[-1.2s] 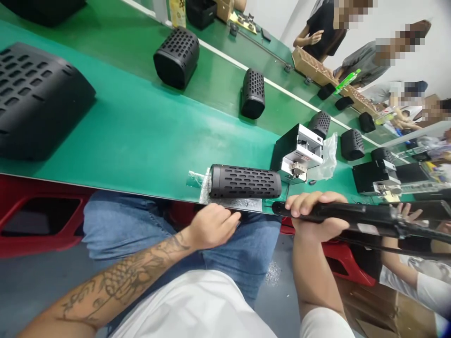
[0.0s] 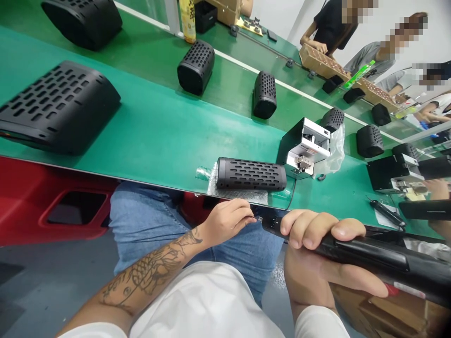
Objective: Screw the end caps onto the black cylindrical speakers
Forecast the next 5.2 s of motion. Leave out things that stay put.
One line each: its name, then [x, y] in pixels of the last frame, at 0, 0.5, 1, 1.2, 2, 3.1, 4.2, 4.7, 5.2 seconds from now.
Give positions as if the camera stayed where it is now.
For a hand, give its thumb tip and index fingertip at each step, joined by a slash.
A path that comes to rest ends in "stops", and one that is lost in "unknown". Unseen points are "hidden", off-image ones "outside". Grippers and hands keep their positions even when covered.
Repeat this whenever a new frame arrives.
black electric screwdriver: [359, 252] [354, 240] [315, 176] [311, 165] [371, 150] [263, 160] [416, 166] [332, 186] [310, 202]
black cylindrical speaker: [251, 175] [251, 175] [248, 175] [247, 176] [248, 174] [235, 174] [239, 154] [272, 69] [278, 86]
black cylindrical speaker: [264, 95] [264, 95] [264, 95] [264, 95] [264, 95] [264, 95] [264, 95] [264, 95] [314, 78]
left hand: [255, 218]/[252, 218] [250, 215]/[252, 196] [227, 192]/[230, 158] [228, 193]/[231, 160] [228, 191]/[229, 159] [231, 195]/[233, 161] [222, 174]/[215, 144] [267, 105]/[253, 85] [303, 104]/[307, 93]
right hand: [410, 307]/[334, 239] [360, 271]/[318, 219] [302, 184]/[290, 174] [289, 176]/[285, 172] [355, 139]/[345, 142] [236, 173]/[245, 162] [431, 196]/[354, 158] [340, 189]/[314, 182] [317, 199]/[301, 195]

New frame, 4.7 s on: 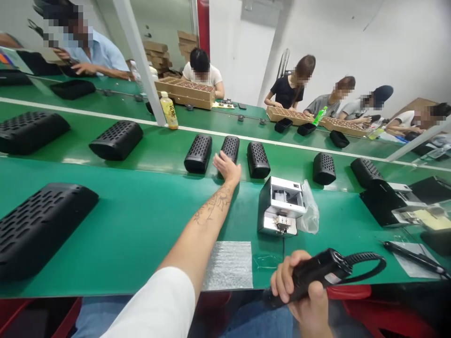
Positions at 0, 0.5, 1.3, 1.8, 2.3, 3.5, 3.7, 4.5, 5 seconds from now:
black electric screwdriver: [310, 276] [300, 288] [251, 301] [287, 274] [322, 219] [326, 232] [318, 223] [304, 309] [280, 274]
black cylindrical speaker: [230, 150] [238, 165] stops
black cylindrical speaker: [258, 160] [259, 158] [95, 217] [92, 217] stops
black cylindrical speaker: [198, 153] [198, 153] [198, 153] [198, 153] [196, 175] [216, 259] [217, 260] stops
left hand: [242, 165]/[225, 153] [273, 161]/[273, 151] [87, 250]/[74, 211] [217, 179]/[192, 163] [191, 194]/[172, 174] [197, 287]/[192, 237] [196, 287]/[192, 238] [196, 291]/[192, 239] [196, 295]/[194, 240]
right hand: [318, 284]/[292, 267] [307, 284]/[289, 276] [257, 282]/[245, 272] [291, 276]/[277, 259] [316, 215]/[312, 210] [326, 226]/[319, 219] [311, 213]/[309, 213] outside/[286, 278] [263, 285]/[269, 261]

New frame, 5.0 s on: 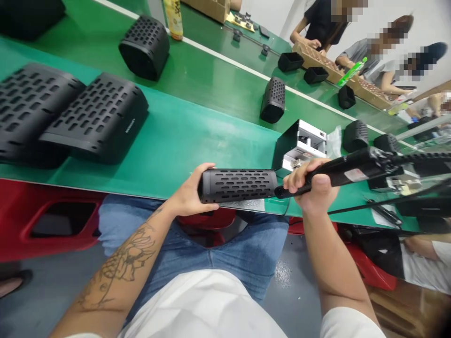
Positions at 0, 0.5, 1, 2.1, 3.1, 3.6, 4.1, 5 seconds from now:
black electric screwdriver: [331, 175] [328, 186] [357, 152] [309, 184] [305, 184] [354, 155] [287, 197] [266, 255]
left hand: [218, 205]/[214, 165] [219, 209]/[216, 167] [217, 198]/[214, 164] [220, 202]/[219, 163] [221, 202]/[217, 164] [221, 201]/[217, 164] [225, 204]/[221, 165] [222, 223]/[228, 207]
right hand: [321, 176]/[310, 172] [306, 198]/[304, 189] [359, 135]/[350, 144] [274, 187]/[277, 182] [289, 192]/[281, 178] [345, 141]/[339, 150] [279, 229]/[256, 182] unknown

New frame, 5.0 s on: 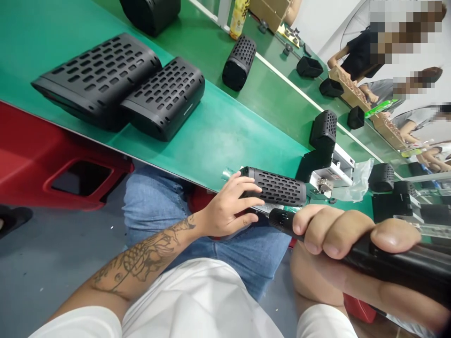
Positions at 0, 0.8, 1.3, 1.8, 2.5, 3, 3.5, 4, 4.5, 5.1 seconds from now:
black electric screwdriver: [366, 252] [336, 305] [322, 298] [312, 294] [347, 222] [323, 204] [345, 195] [381, 181] [430, 222] [377, 203]
black cylindrical speaker: [273, 187] [273, 187] [273, 187] [273, 187] [267, 187] [264, 188] [265, 184] [267, 180] stops
left hand: [255, 218]/[262, 206] [253, 207]/[254, 209] [253, 207]/[252, 210] [251, 213]/[249, 212] [247, 204]/[259, 169] [248, 204]/[260, 172] [250, 203]/[248, 170] [270, 215]/[299, 212] [268, 198]/[282, 168] [263, 196]/[282, 170]
right hand: [419, 335]/[368, 252] outside unknown

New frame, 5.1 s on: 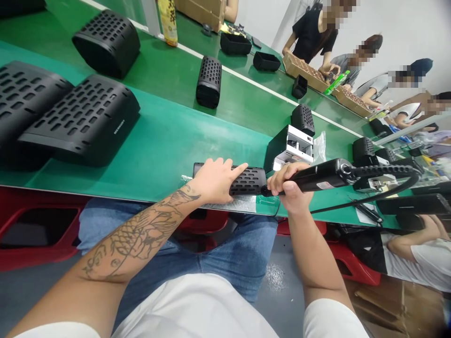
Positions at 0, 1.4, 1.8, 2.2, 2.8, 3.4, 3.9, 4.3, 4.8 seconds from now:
black electric screwdriver: [310, 178] [330, 177] [282, 173] [274, 171] [336, 149] [327, 174] [234, 178] [237, 178] [354, 147]
black cylindrical speaker: [231, 180] [230, 181] [222, 182] [221, 181] [233, 183] [231, 185] [218, 186] [218, 185] [228, 173]
left hand: [231, 197]/[244, 165] [218, 197]/[227, 164] [218, 197]/[228, 165] [218, 197]/[228, 165] [220, 198]/[230, 169] [217, 204]/[213, 166] [218, 203]/[216, 168] [219, 203]/[216, 168] [207, 192]/[201, 159]
right hand: [285, 181]/[288, 178] [342, 190]/[311, 167] [259, 185]/[259, 172] [246, 190]/[251, 177] [325, 137]/[320, 145] [332, 181]/[301, 163] [201, 203]/[217, 183] [205, 206]/[218, 189] [336, 142]/[315, 139]

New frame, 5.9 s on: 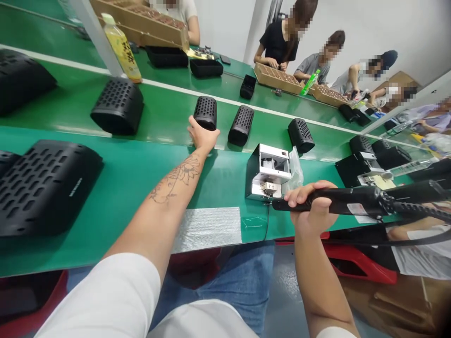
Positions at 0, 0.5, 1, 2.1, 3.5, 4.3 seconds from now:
black electric screwdriver: [331, 201] [356, 282] [282, 244] [273, 242] [302, 179] [236, 264]
black cylindrical speaker: [205, 113] [199, 221] [203, 224] [204, 225] [208, 222] [206, 225]
left hand: [217, 134]/[192, 117] [171, 254]/[171, 209] [180, 253]/[175, 212] [179, 254]/[177, 213] [187, 248]/[181, 208] [188, 252]/[185, 211]
right hand: [324, 198]/[315, 187] outside/[343, 251] [281, 267]/[266, 226] [255, 259]/[254, 234] [292, 170]/[293, 173] [213, 299]/[225, 240]

